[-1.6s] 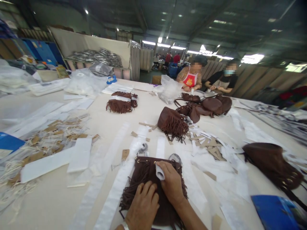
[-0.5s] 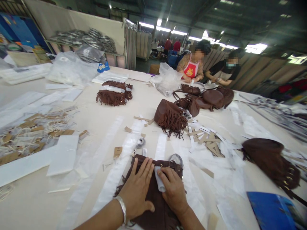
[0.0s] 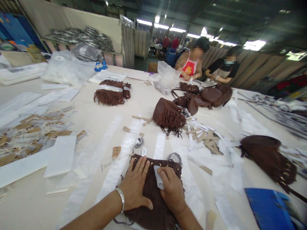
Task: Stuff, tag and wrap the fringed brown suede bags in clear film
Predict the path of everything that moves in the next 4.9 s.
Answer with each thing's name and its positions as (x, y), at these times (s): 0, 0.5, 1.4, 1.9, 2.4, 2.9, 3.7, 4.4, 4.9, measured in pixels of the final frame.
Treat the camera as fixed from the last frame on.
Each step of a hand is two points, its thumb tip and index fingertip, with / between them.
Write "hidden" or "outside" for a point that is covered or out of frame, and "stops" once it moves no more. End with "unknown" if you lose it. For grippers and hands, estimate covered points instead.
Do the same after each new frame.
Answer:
fringed brown suede bag: (152, 192) (154, 192) (155, 193) (154, 193) (156, 193) (155, 193) (154, 191) (156, 185) (154, 193)
right hand: (166, 182)/(157, 171) (176, 170)/(168, 164) (179, 170)/(172, 169) (179, 169)/(173, 168) (178, 166)/(178, 167) (179, 165)/(176, 163) (179, 169)/(177, 168) (166, 161)/(161, 160) (172, 197)/(170, 194)

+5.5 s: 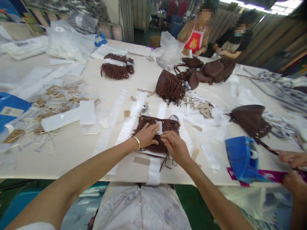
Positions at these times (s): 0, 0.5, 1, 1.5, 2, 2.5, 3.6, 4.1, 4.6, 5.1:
clear film strip: (154, 171) (154, 171) (153, 173) (155, 174) (157, 168) hidden (158, 148) (159, 145) stops
left hand: (159, 142)/(161, 127) (159, 143)/(160, 128) (158, 143)/(161, 128) (158, 144)/(162, 129) (158, 145)/(163, 129) (158, 144)/(163, 129) (158, 137)/(162, 129) (158, 138)/(161, 130) (159, 137)/(160, 132) (158, 132)/(160, 129)
right hand: (165, 143)/(161, 141) (162, 184)/(163, 181) (156, 181)/(156, 183) (159, 182)/(158, 185) (153, 184)/(158, 184) unknown

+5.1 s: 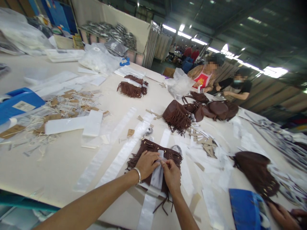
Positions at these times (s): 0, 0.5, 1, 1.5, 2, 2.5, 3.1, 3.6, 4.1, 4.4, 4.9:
clear film strip: (157, 176) (157, 176) (157, 176) (159, 172) (158, 173) (157, 176) (157, 175) (157, 176) (156, 172) (157, 171) (157, 169)
left hand: (159, 164)/(162, 160) (159, 160)/(161, 150) (160, 162)/(163, 159) (161, 162)/(164, 157) (161, 162)/(164, 158) (161, 162)/(164, 157) (161, 162)/(163, 158) (160, 162)/(162, 160) (156, 159)/(159, 160) (156, 159)/(159, 157) (156, 155)/(156, 158)
right hand: (164, 161)/(164, 165) (163, 160)/(165, 166) (165, 157)/(165, 162) (168, 138)/(167, 135) (170, 136)/(170, 136) (169, 134)/(174, 129) (168, 136)/(171, 125) (166, 150)/(165, 144) (160, 167)/(158, 168) (160, 170)/(158, 170) (159, 170)/(156, 171)

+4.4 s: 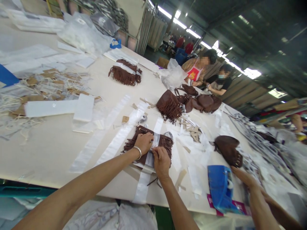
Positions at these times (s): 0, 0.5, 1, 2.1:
right hand: (155, 151)/(153, 151) (154, 151)/(151, 152) (154, 152)/(151, 153) (152, 161)/(148, 153)

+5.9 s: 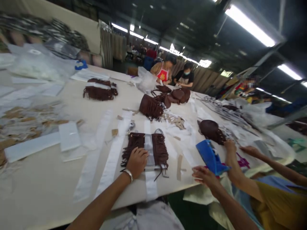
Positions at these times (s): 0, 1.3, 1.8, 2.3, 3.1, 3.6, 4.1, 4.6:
left hand: (147, 160)/(151, 157) (145, 160)/(150, 154) (145, 159)/(149, 157) (145, 160)/(149, 157) (150, 159)/(149, 155) (151, 159)/(150, 153) (139, 139)/(138, 136) (154, 136)/(151, 136)
right hand: (192, 173)/(193, 172) (148, 152)/(150, 154) unknown

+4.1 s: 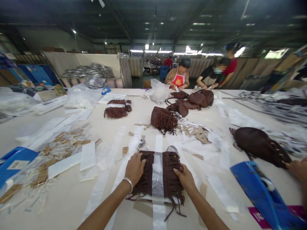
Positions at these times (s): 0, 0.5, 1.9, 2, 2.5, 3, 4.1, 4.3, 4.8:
fringed brown suede bag: (157, 174) (158, 180) (159, 181) (159, 179) (159, 179) (159, 179) (157, 179) (156, 181) (160, 183)
clear film strip: (157, 174) (158, 178) (159, 181) (159, 179) (159, 179) (159, 179) (159, 179) (160, 183) (161, 182)
left hand: (144, 159)/(144, 155) (162, 155)/(160, 154) (153, 159)/(154, 158) (150, 165)/(151, 168) (154, 169)/(154, 173) (155, 167)/(154, 175) (155, 198)/(156, 207) (163, 219)/(164, 228) (161, 204)/(160, 211)
right hand: (176, 168)/(176, 164) (177, 169)/(175, 163) (174, 161)/(178, 157) (176, 163)/(179, 157) (170, 176)/(167, 174) (169, 178)/(165, 174) (165, 167)/(163, 162) (155, 160)/(156, 156) (152, 152)/(158, 159)

